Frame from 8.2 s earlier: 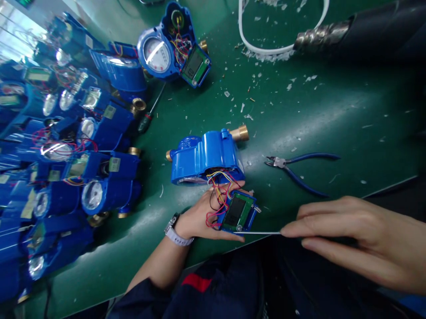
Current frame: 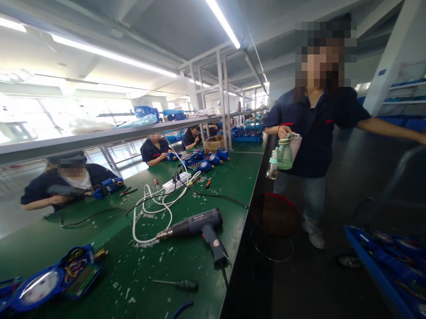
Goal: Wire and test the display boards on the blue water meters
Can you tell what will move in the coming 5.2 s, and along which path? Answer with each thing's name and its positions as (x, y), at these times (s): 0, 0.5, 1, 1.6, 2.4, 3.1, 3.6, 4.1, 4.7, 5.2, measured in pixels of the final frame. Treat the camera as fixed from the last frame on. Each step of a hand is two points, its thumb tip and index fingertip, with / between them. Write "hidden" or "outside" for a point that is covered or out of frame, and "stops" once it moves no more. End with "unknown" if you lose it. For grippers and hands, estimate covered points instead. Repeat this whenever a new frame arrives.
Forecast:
dark green-handled screwdriver: (177, 284) (177, 284) (177, 284) (177, 284) outside outside outside outside outside outside

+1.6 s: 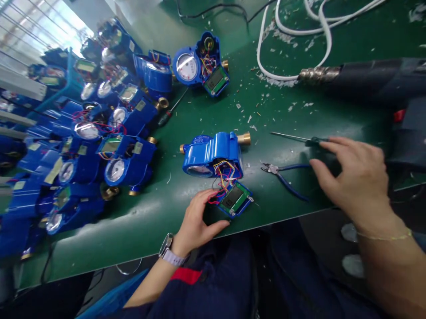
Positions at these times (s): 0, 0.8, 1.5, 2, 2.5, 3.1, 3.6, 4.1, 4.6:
blue water meter body: (213, 155) (213, 155) (213, 155) (213, 155) (213, 155) (216, 164) stops
LCD display board in blue holder: (235, 200) (234, 198) (239, 200) (236, 201) (234, 207) (235, 214) stops
dark green-handled screwdriver: (306, 140) (296, 187) (266, 196) (291, 230) (282, 236) (269, 234) (268, 231) (265, 237) (264, 242)
left hand: (229, 221)/(219, 192) (229, 216)/(226, 190) (241, 227)/(241, 179) (240, 231)/(239, 178) (240, 237)/(243, 191) (241, 242)/(246, 198) (241, 240)/(250, 203) (242, 238)/(247, 203) unknown
right hand: (312, 158)/(319, 143) (299, 196)/(294, 191) (270, 206)/(264, 201) (302, 238)/(286, 227) (288, 243)/(267, 233) (286, 241)/(262, 235) (283, 233)/(260, 233) (295, 245)/(262, 239) (272, 245)/(254, 240)

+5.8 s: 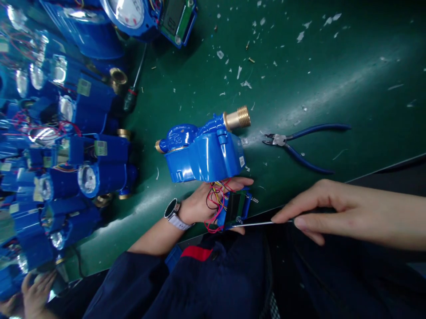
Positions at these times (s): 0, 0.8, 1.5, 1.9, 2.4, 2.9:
dark green-handled screwdriver: (283, 222) (281, 225) (279, 232) (273, 233) (279, 237) (275, 233)
left hand: (242, 236)/(249, 186) (246, 235)/(256, 189) (242, 235)/(257, 191) (242, 233)/(252, 193) (244, 233)/(247, 183) unknown
right hand: (291, 223)/(272, 225) (293, 227)/(272, 225) (294, 234)/(269, 231) (295, 237)/(265, 231) (281, 237)/(259, 234) (304, 246)/(270, 234)

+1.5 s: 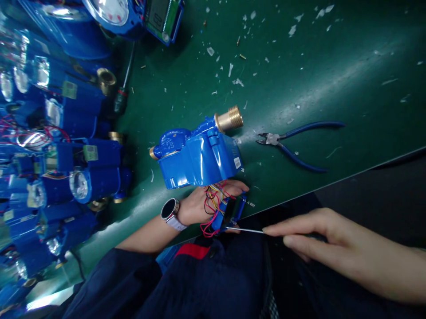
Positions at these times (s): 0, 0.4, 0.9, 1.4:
blue water meter body: (197, 156) (196, 151) (198, 147) (197, 147)
left hand: (237, 237)/(250, 193) (237, 235)/(246, 195) (239, 234)/(240, 184) unknown
right hand: (288, 236)/(263, 233) (288, 238)/(260, 233) (275, 238)/(254, 235) (298, 246)/(264, 235)

